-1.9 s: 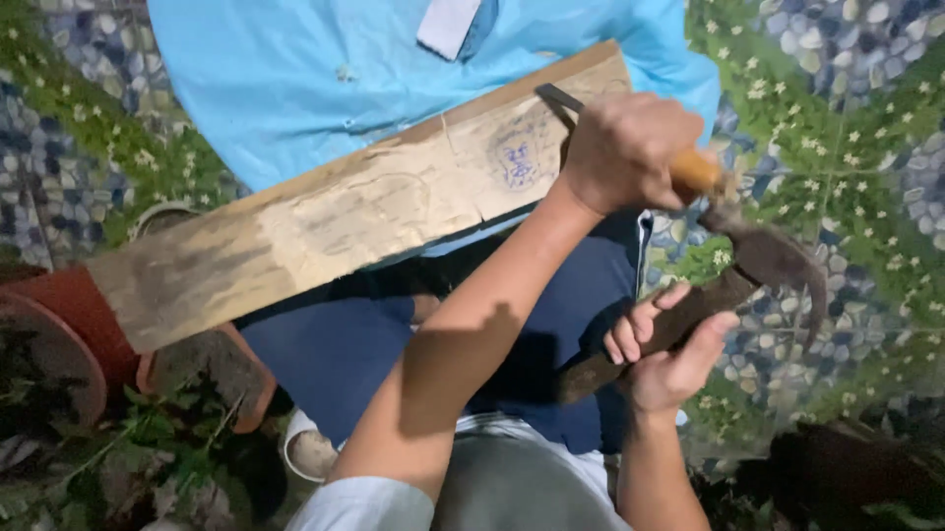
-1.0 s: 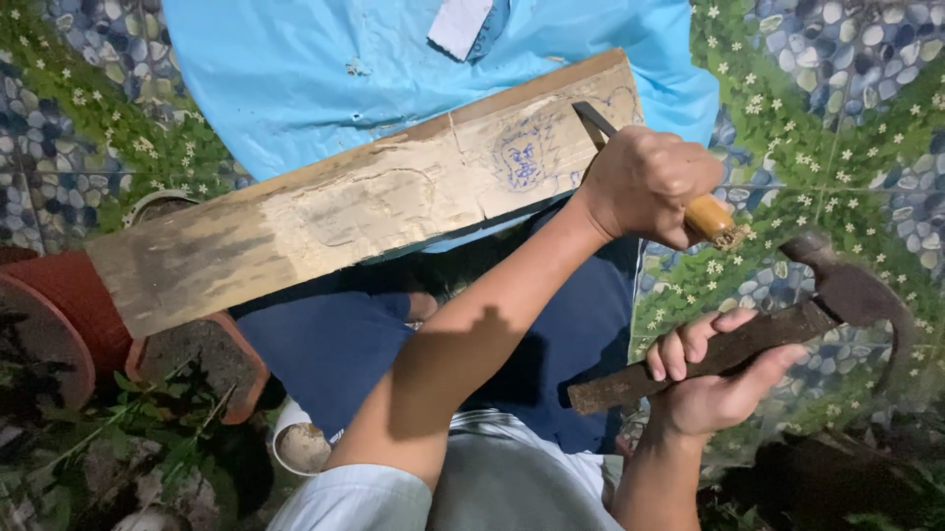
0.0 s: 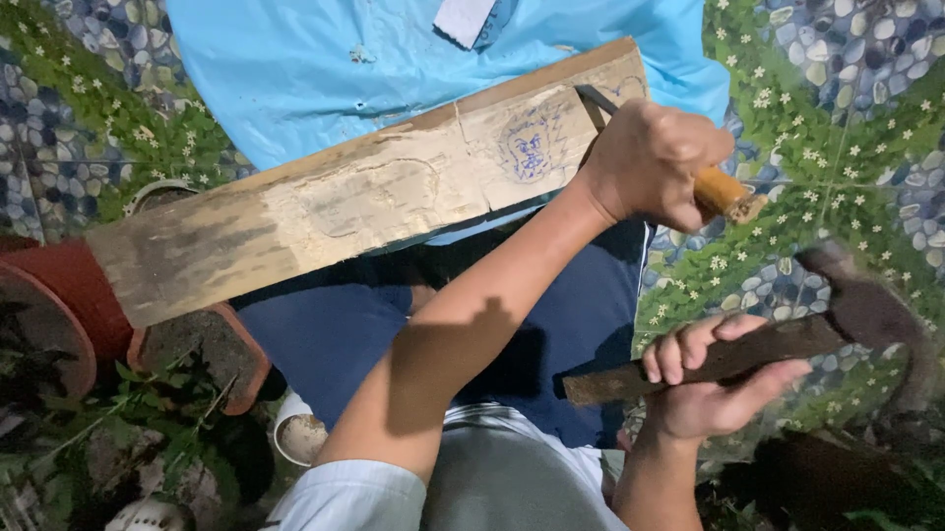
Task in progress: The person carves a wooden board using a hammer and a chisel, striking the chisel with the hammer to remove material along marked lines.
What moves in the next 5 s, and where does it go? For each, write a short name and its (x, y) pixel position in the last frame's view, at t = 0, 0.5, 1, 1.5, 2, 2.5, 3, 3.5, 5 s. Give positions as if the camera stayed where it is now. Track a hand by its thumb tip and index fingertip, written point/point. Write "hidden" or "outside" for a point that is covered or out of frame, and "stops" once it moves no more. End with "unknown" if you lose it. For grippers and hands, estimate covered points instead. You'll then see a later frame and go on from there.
claw hammer with dark wooden handle: (786, 342) (744, 326) (737, 309) (728, 303) (728, 299) (706, 279) (777, 325) (786, 326) (785, 322)
chisel with orange handle: (667, 149) (660, 148) (655, 146) (659, 141) (656, 137) (644, 122) (658, 147) (670, 142) (664, 152)
left hand: (689, 195)/(672, 154) (698, 181)/(680, 170) (693, 184)/(673, 172) (710, 177)/(683, 166) (697, 174)/(679, 160) (706, 155)/(670, 147) (723, 192)/(691, 172) (704, 182)/(696, 172) (673, 175)/(674, 147)
right hand: (793, 368)/(719, 334) (756, 352)/(687, 321) (756, 340)/(687, 312) (746, 332)/(680, 309) (749, 327)/(683, 305) (727, 307)/(665, 291) (799, 355)/(725, 318) (817, 355)/(739, 319) (815, 350)/(740, 314)

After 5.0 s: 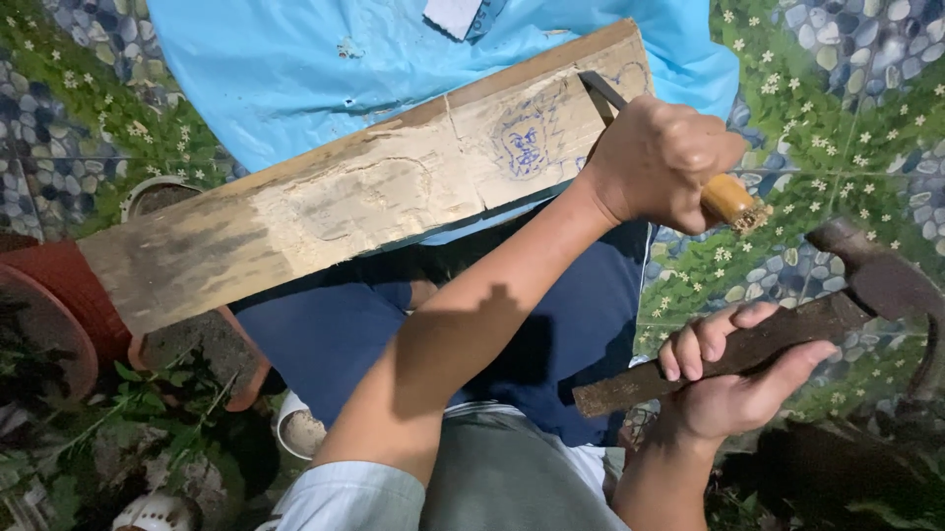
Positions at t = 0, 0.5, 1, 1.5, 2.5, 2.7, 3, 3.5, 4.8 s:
claw hammer with dark wooden handle: (794, 327) (794, 330) (794, 330) (793, 329) (794, 336) (750, 344) (734, 352) (731, 341) (695, 291)
chisel with orange handle: (669, 148) (669, 145) (663, 154) (660, 154) (661, 155) (667, 154) (664, 148) (658, 139) (635, 120)
left hand: (678, 172)/(680, 142) (712, 188)/(686, 164) (691, 194)/(680, 182) (680, 202)/(674, 186) (691, 185)/(676, 166) (696, 205)/(688, 166) (690, 194)/(676, 163) (721, 199)/(671, 161) (698, 199)/(649, 146)
right hand: (825, 357)/(746, 317) (824, 361)/(743, 321) (826, 361)/(743, 322) (824, 360)/(743, 323) (820, 366)/(740, 328) (771, 373)/(695, 340) (741, 385)/(675, 343) (734, 368)/(674, 324) (694, 317)/(635, 318)

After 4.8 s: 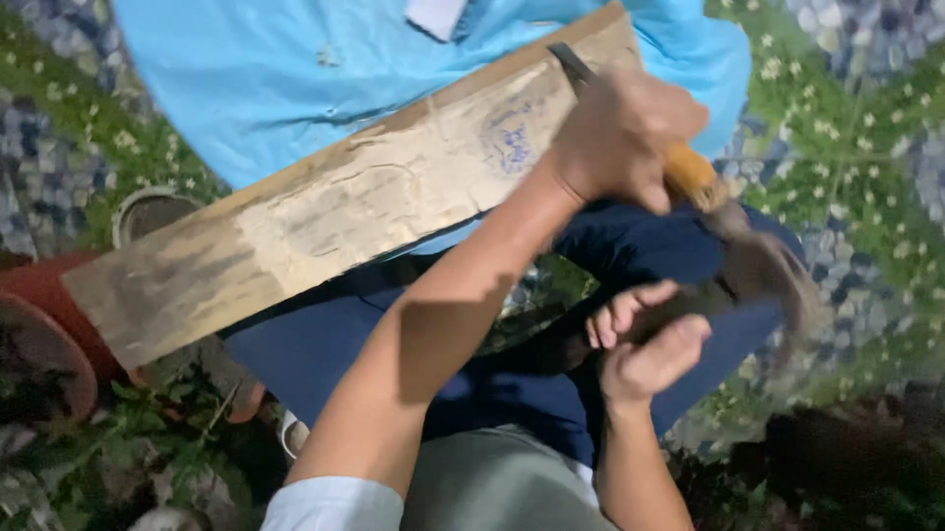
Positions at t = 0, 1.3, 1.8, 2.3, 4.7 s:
claw hammer with dark wooden handle: (703, 301) (761, 339) (738, 323) (723, 316) (711, 271)
chisel with orange handle: (638, 124) (673, 144) (671, 143) (647, 141) (681, 160)
left hand: (706, 209)/(653, 151) (687, 173)/(679, 145) (717, 201)/(681, 169) (691, 241)/(659, 169) (763, 194)/(690, 185)
right hand: (702, 330)/(639, 328) (774, 370)/(707, 325) (746, 365)/(680, 320) (731, 357)/(670, 314) (510, 250)/(561, 218)

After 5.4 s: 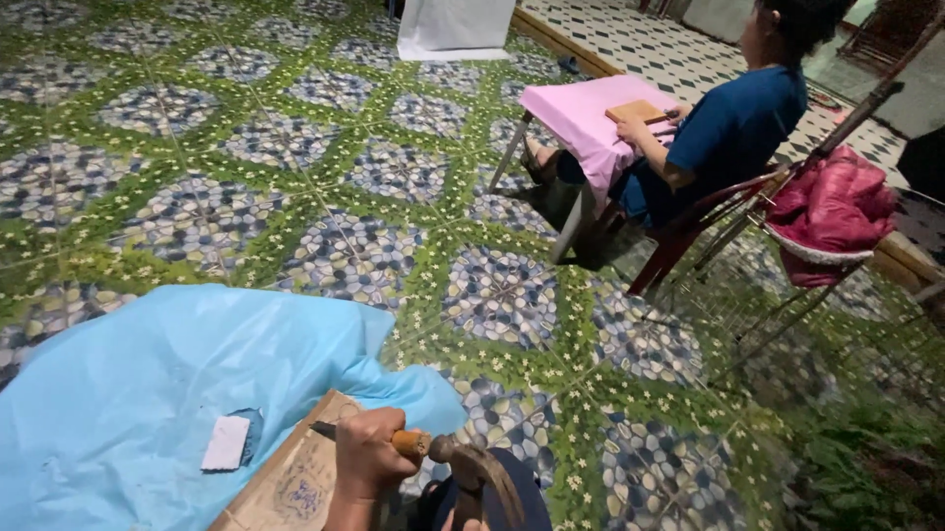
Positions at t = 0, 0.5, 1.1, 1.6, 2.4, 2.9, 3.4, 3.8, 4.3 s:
claw hammer with dark wooden handle: (471, 494) (492, 470) (511, 492) (512, 499) (511, 504) (515, 505) (506, 510) (499, 507) (498, 506)
chisel with orange handle: (371, 437) (385, 409) (397, 431) (404, 432) (399, 432) (399, 430) (392, 429) stops
left hand: (420, 423)/(388, 445) (423, 412)/(402, 420) (427, 449)/(405, 446) (440, 458)/(415, 445) (449, 445)/(413, 443) (432, 444)/(411, 442) (427, 439)/(403, 439) stops
right hand: (390, 490)/(381, 464) (500, 487)/(473, 504) (515, 501)/(481, 519) (520, 502)/(484, 522) (521, 502)/(483, 526) (519, 514)/(482, 530) (511, 518)/outside (518, 520)/(485, 523) (511, 515)/(479, 526)

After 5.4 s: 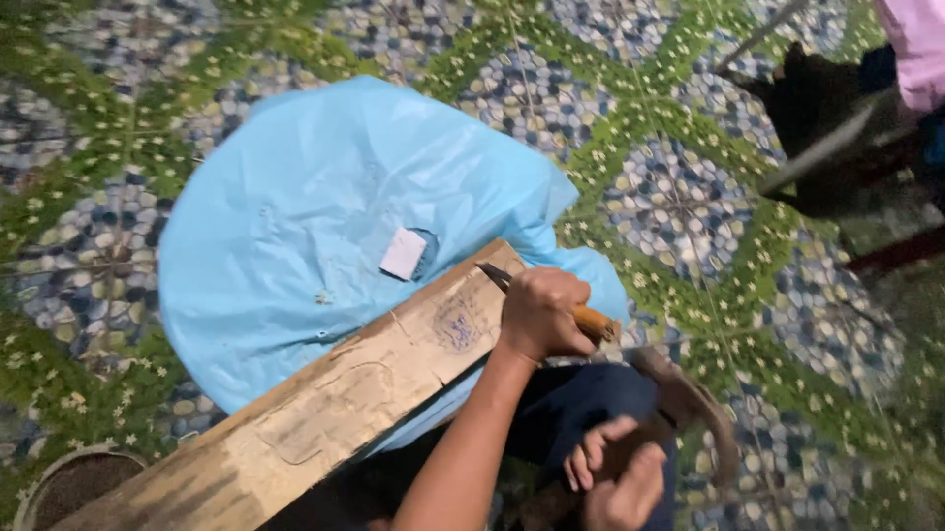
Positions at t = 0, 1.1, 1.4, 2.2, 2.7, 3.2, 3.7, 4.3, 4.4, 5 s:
claw hammer with dark wooden handle: (647, 435) (617, 406) (632, 409) (647, 419) (655, 419) (649, 418) (656, 434) (646, 414) (653, 424) (652, 422)
chisel with orange handle: (548, 299) (547, 296) (544, 289) (561, 303) (568, 304) (564, 303) (564, 299) (562, 296) (560, 300) (555, 296)
left hand: (576, 325)/(556, 316) (582, 326)/(562, 314) (577, 318)/(557, 310) (610, 361)/(576, 320) (602, 334)/(577, 322) (609, 321)/(575, 316) (588, 326)/(572, 316) (585, 327)/(569, 313) (584, 322)/(569, 314) (582, 318)/(562, 311)
right hand: (649, 443)/(603, 428) (636, 426)/(593, 421) (649, 424)/(598, 417) (661, 431)/(611, 423) (671, 432)/(616, 422) (666, 431)/(611, 421) (667, 447)/(615, 431) (664, 436)/(612, 421) stops

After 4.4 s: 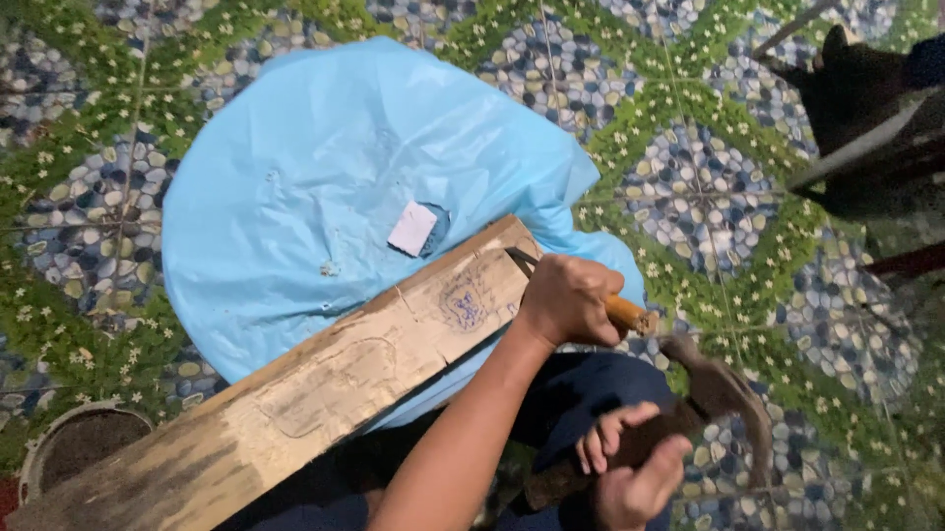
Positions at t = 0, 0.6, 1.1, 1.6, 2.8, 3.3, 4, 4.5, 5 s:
claw hammer with dark wooden handle: (667, 423) (666, 421) (654, 409) (653, 402) (648, 398) (646, 394) (652, 401) (674, 413) (664, 400)
chisel with orange handle: (579, 288) (573, 283) (574, 281) (564, 278) (562, 272) (559, 271) (568, 273) (580, 278) (579, 280)
right hand: (682, 439)/(626, 418) (681, 437)/(624, 416) (675, 433)/(623, 417) (671, 424)/(617, 408) (666, 417)/(616, 402) (668, 411)/(615, 402) (672, 414)/(616, 408) (696, 424)/(637, 411) (689, 417)/(632, 406)

